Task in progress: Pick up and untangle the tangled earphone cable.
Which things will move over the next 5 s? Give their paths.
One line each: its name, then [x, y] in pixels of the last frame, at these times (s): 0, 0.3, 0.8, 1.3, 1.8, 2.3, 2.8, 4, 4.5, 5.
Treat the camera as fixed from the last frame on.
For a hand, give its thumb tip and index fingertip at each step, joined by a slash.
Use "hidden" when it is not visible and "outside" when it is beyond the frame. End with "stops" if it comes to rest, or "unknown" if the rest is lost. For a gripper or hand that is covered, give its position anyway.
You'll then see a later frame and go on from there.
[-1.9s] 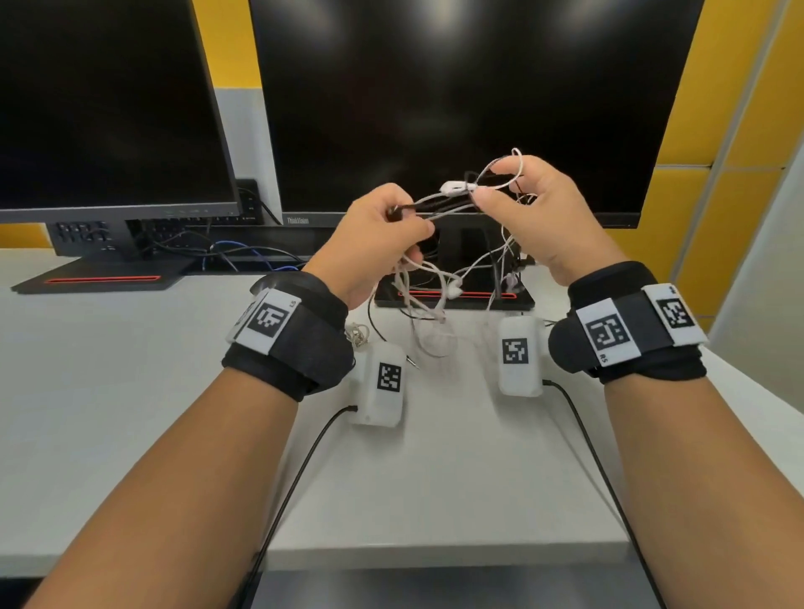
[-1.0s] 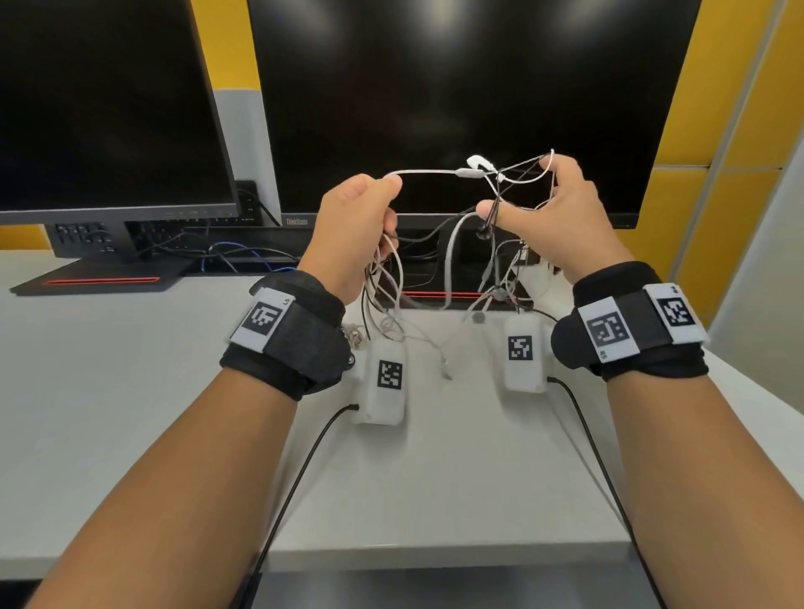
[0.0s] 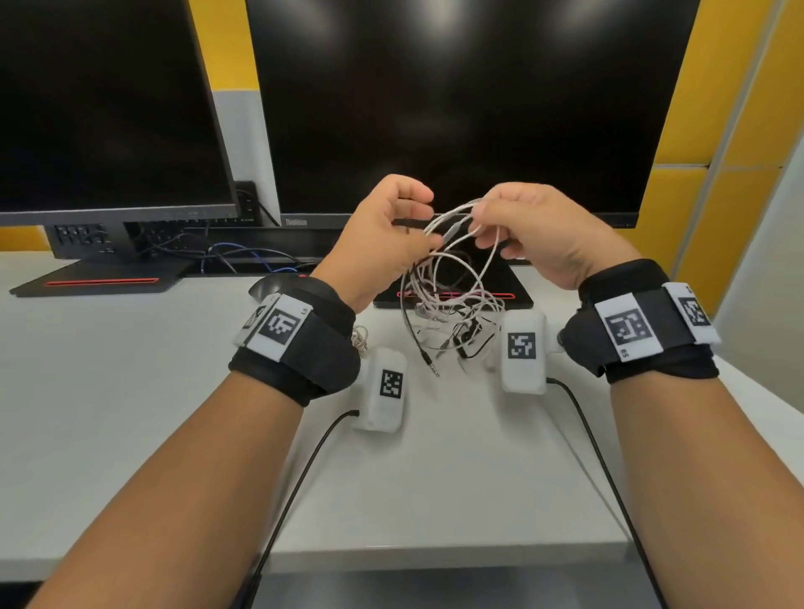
white earphones with gray earbuds: [452, 264] [455, 257] [444, 257] [465, 240] [482, 232] [453, 255] [471, 241] [464, 249] [469, 269] [510, 242]
black earphones: [462, 320] [462, 320] [463, 328] [465, 329] [466, 326] [457, 334] [456, 339] [452, 337] [435, 275] [440, 280]
white cable: [450, 301] [448, 301] [448, 294] [456, 288] [463, 286] [469, 296] [480, 292] [477, 293] [479, 294] [510, 268]
left hand: [433, 247]/[435, 202] [446, 239]/[447, 233] [391, 216]/[399, 213] [405, 211]/[407, 220] [407, 215]/[415, 232] [434, 211]/[443, 229] [427, 228]/[438, 226] [456, 242]/[458, 249] [363, 166]/[380, 167] [361, 197]/[373, 200]
right hand: [468, 212]/[469, 225] [492, 186]/[485, 196] [462, 220]/[488, 242] [549, 159]/[534, 192] [597, 150]/[580, 163] [454, 223]/[438, 206] [476, 195]/[480, 232] [473, 198]/[449, 230] [487, 235]/[484, 263] [564, 179]/[541, 191]

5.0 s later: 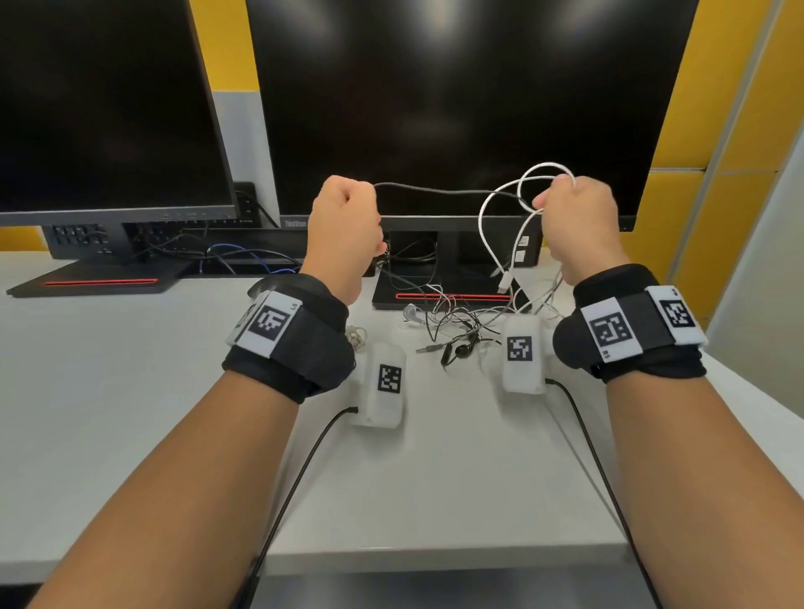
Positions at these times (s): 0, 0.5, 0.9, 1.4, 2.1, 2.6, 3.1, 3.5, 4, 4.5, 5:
white earphones with gray earbuds: [509, 245] [490, 257] [509, 250] [483, 277] [484, 288] [458, 290] [469, 250] [453, 260] [440, 255] [435, 222] [469, 269]
black earphones: [440, 283] [455, 320] [459, 332] [455, 356] [455, 356] [455, 356] [455, 356] [455, 356] [455, 356] [455, 356] [473, 369]
white cable: [509, 270] [492, 282] [503, 275] [464, 311] [459, 322] [454, 327] [469, 294] [462, 310] [467, 324] [478, 316] [475, 319]
left hand: [361, 199]/[373, 202] [421, 228]/[427, 239] [420, 260]/[427, 262] [438, 218]/[446, 225] [470, 286]/[477, 290] [472, 259]/[476, 247] [362, 194]/[369, 182] [351, 190]/[357, 177] [439, 203]/[429, 177] [317, 165]/[340, 153] [434, 192]/[450, 214]
right hand: [563, 182]/[540, 194] [510, 211]/[497, 217] [529, 188]/[512, 187] [472, 207]/[448, 219] [478, 221]/[469, 215] [490, 222]/[473, 223] [581, 120]/[559, 112] [560, 136]/[548, 109] [445, 210]/[428, 226] [480, 220]/[470, 228] [449, 202]/[443, 216]

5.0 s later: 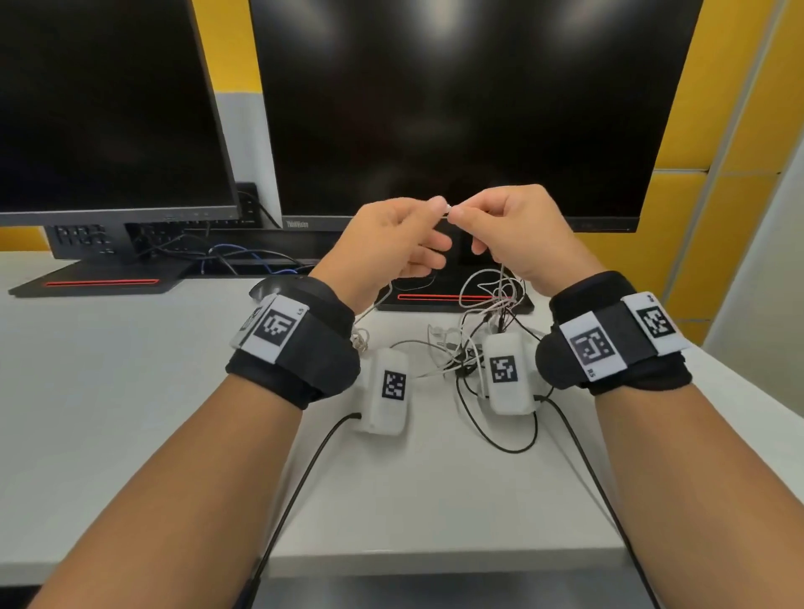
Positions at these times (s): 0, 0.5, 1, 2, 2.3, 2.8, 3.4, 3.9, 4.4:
white earphones with gray earbuds: [471, 270] [454, 212] [454, 256] [461, 242] [460, 262] [446, 268] [449, 258] [450, 257] [434, 234]
black earphones: [477, 370] [474, 357] [470, 340] [473, 324] [464, 331] [456, 322] [455, 326] [465, 307] [493, 274]
white cable: [477, 320] [469, 313] [464, 312] [465, 299] [460, 306] [458, 318] [462, 326] [459, 339] [465, 343]
left hand: [437, 192]/[453, 214] [339, 141]/[366, 171] [464, 236]/[451, 254] [434, 189]/[425, 218] [441, 224]/[453, 252] [428, 209]/[442, 232] [431, 215]/[442, 239] [428, 208]/[442, 229] [373, 196]/[389, 208]
right hand: [452, 202]/[446, 217] [464, 240]/[468, 259] [449, 226]/[460, 242] [480, 204]/[478, 193] [481, 224]/[475, 213] [494, 228]/[469, 217] [467, 228]/[466, 238] [480, 205]/[478, 217] [529, 202]/[531, 200]

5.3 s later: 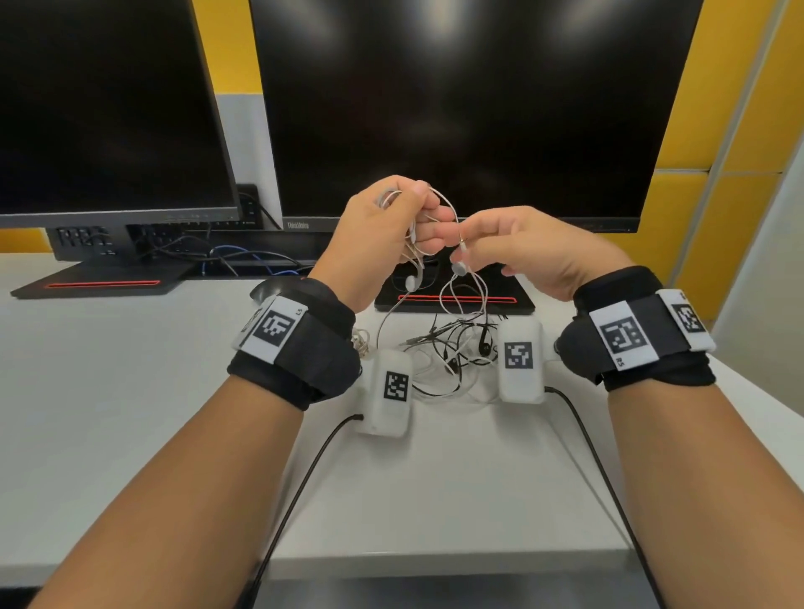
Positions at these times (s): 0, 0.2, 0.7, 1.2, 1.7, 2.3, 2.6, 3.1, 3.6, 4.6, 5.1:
white earphones with gray earbuds: [433, 245] [442, 238] [445, 227] [441, 211] [441, 223] [445, 213] [469, 187] [438, 215] [429, 224] [462, 223] [455, 237]
left hand: [422, 187]/[438, 203] [421, 180]/[440, 197] [427, 197]/[443, 216] [400, 189]/[413, 206] [412, 191]/[427, 205] [414, 196]/[431, 212] [424, 199]/[446, 214] [366, 141]/[409, 149] [309, 146]/[347, 151] [476, 251]/[476, 233] [438, 204]/[442, 230]
right hand: [458, 255]/[440, 243] [459, 236]/[452, 240] [474, 226]/[475, 231] [473, 232]/[465, 223] [456, 259]/[455, 256] [465, 224]/[460, 249] [553, 125]/[532, 147] [498, 243]/[460, 233] [453, 233]/[469, 279] [461, 212]/[453, 227] [454, 211]/[448, 242]

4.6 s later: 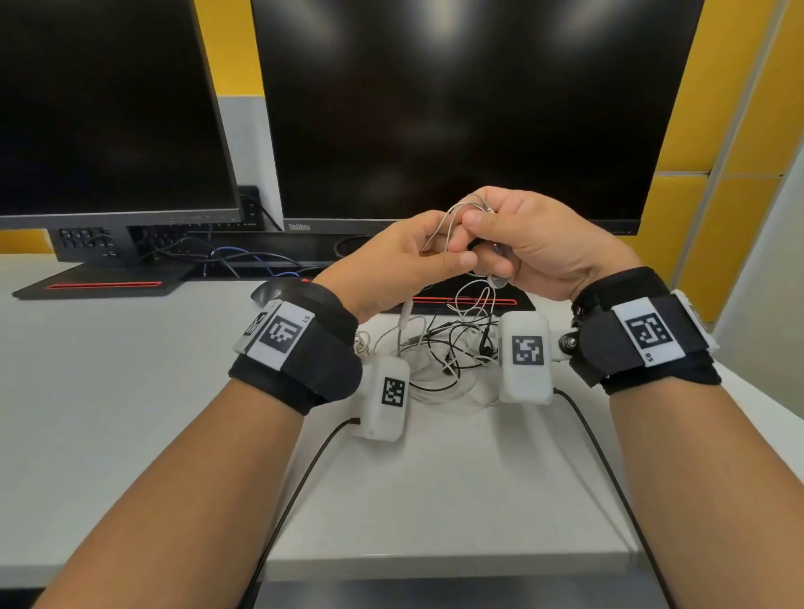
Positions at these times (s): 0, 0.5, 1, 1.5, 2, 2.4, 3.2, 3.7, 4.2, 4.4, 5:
white earphones with gray earbuds: [462, 226] [455, 240] [482, 216] [462, 246] [482, 219] [464, 240] [462, 244] [460, 222] [507, 180] [472, 209] [490, 191]
black earphones: [455, 347] [455, 347] [455, 347] [455, 347] [455, 347] [455, 347] [455, 347] [455, 347] [455, 347] [455, 347] [438, 364]
white cable: [467, 352] [467, 352] [467, 352] [467, 352] [467, 352] [467, 352] [437, 319] [460, 350] [457, 362] [460, 343] [455, 345]
left hand: [477, 254]/[477, 235] [438, 206]/[442, 232] [446, 242]/[460, 230] [449, 209]/[445, 229] [468, 230]/[486, 238] [448, 203]/[459, 215] [423, 199]/[444, 203] [451, 220]/[467, 236] [459, 245]/[471, 265] [453, 218]/[470, 236] [462, 232]/[469, 249]
right hand: [462, 214]/[453, 229] [455, 214]/[448, 244] [491, 158]/[487, 183] [455, 197]/[436, 251] [471, 183]/[459, 205] [467, 188]/[467, 236] [462, 192]/[470, 242] [474, 187]/[456, 220] [535, 128]/[502, 148] [473, 176]/[454, 202] [500, 149]/[464, 165]

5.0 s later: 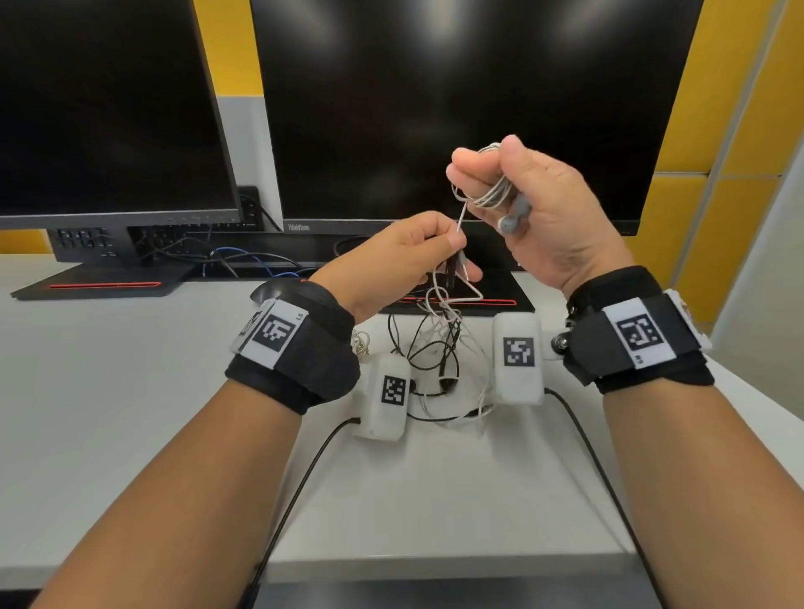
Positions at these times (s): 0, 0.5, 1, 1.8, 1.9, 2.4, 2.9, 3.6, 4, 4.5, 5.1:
white earphones with gray earbuds: [490, 191] [506, 185] [506, 189] [483, 200] [484, 210] [460, 249] [458, 243] [478, 214] [465, 214] [478, 214] [458, 228]
white cable: [455, 345] [452, 351] [462, 368] stops
left hand: [461, 232]/[469, 250] [451, 240]/[462, 256] [455, 260]/[466, 260] [422, 192]/[394, 181] [433, 194]/[408, 175] [451, 190]/[455, 168] [447, 215]/[466, 227] [432, 219]/[441, 226] [416, 214]/[435, 215] [446, 250]/[450, 254] [433, 214]/[443, 213]
right hand: [500, 149]/[463, 166] [525, 145]/[494, 167] [524, 149]/[506, 177] [495, 171]/[477, 194] [489, 175]/[479, 201] [453, 204]/[462, 239] [455, 197]/[454, 228] [493, 188]/[480, 196] [476, 188]/[460, 197] [491, 186]/[479, 193] [461, 202]/[447, 210]

